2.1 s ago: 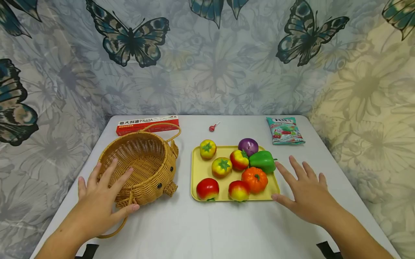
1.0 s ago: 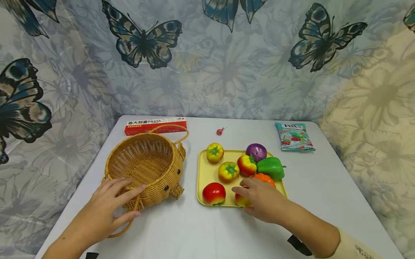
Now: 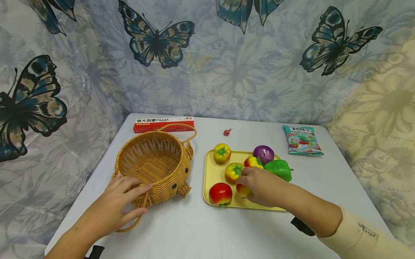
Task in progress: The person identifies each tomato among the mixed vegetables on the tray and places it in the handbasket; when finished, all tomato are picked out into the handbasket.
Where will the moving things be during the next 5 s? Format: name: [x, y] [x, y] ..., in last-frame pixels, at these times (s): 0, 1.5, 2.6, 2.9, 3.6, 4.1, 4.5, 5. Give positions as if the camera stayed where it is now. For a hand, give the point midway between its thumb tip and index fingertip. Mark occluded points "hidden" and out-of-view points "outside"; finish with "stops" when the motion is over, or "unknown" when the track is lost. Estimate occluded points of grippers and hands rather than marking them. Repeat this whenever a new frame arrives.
red and yellow tomato: [244, 189] [163, 146] [159, 183] stops
right hand: [247, 193] [168, 148] [175, 157] [196, 152] [223, 156] stops

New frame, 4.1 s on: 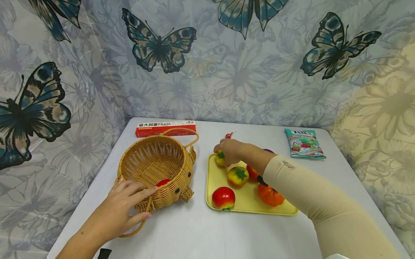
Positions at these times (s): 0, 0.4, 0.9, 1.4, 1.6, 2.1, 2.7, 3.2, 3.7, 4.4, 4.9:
red and yellow tomato: [222, 158] [222, 159] [223, 157] [221, 153] [218, 151] [206, 145] [184, 144] [169, 151] [168, 162] [147, 181] [147, 181]
right hand: [225, 160] [224, 160] [226, 159] [223, 156] [221, 152] [208, 146] [186, 144] [171, 153] [169, 162] [183, 157] [214, 157]

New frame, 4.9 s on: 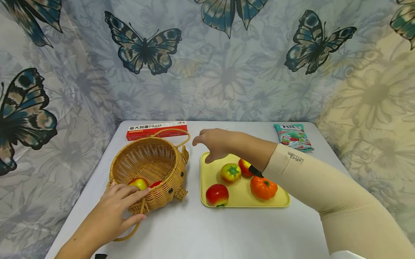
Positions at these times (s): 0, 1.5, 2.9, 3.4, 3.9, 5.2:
red and yellow tomato: [231, 173] [228, 174] [211, 155] [194, 148] [169, 149] [146, 169]
right hand: [205, 155] [230, 177] [213, 157] [197, 150] [172, 151] [164, 162]

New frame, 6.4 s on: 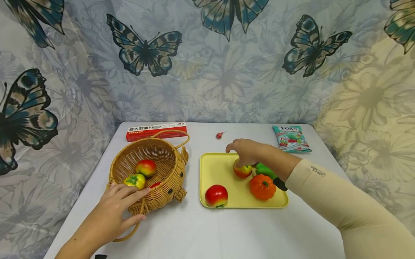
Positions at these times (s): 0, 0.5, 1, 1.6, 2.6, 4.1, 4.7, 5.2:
red and yellow tomato: [243, 168] [242, 168] [241, 169] [241, 168] [229, 155] [159, 154] [158, 163] [162, 163]
right hand: [236, 161] [241, 167] [241, 170] [242, 168] [229, 157] [159, 157] [158, 167] [162, 166]

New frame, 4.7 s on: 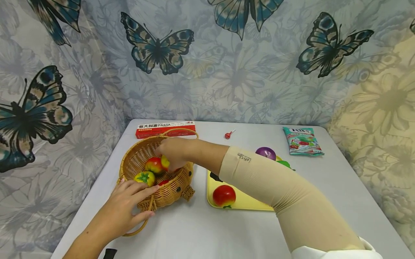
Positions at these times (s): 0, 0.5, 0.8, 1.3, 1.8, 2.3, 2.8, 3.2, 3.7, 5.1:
red and yellow tomato: [168, 162] [171, 161] [175, 167] stops
mostly red tomato: [224, 196] [224, 196] [224, 196] [224, 196] [224, 196] [223, 196] [224, 195] [226, 188] [222, 171] [166, 156]
right hand: [167, 165] [171, 165] [181, 162] [205, 171] [220, 189] [225, 198] [228, 199] [230, 192] [225, 174] [169, 160]

